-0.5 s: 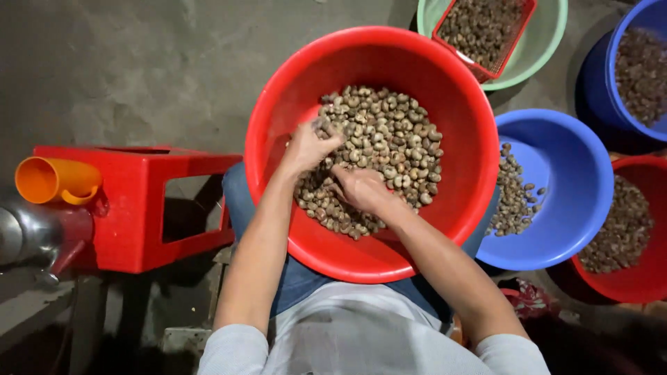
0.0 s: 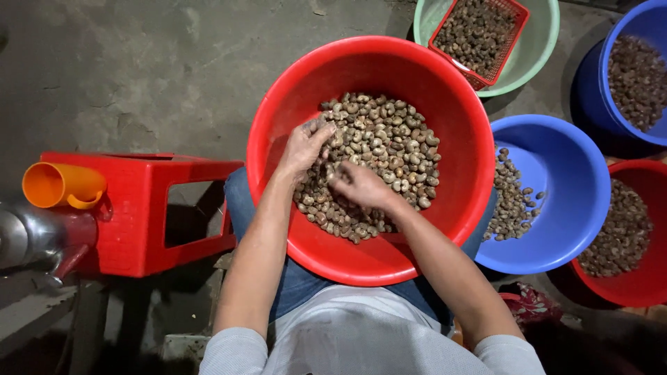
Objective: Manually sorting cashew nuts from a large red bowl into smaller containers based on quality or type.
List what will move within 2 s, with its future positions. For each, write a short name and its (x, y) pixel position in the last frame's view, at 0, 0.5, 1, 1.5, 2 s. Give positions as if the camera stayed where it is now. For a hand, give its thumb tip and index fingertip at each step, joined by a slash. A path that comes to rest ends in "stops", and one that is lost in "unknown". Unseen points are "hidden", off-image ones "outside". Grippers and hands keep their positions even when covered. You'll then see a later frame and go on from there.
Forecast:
handful of cashew nuts: (324, 140) hidden hidden hidden (345, 154)
left hand: (329, 129)/(328, 134) (338, 178)/(336, 172) (342, 178)/(334, 172) (341, 180)/(335, 171) (349, 166)/(349, 161)
right hand: (336, 185)/(340, 180) (364, 146)/(362, 164) (359, 201)/(352, 183) (355, 198)/(354, 184) (379, 147)/(367, 153)

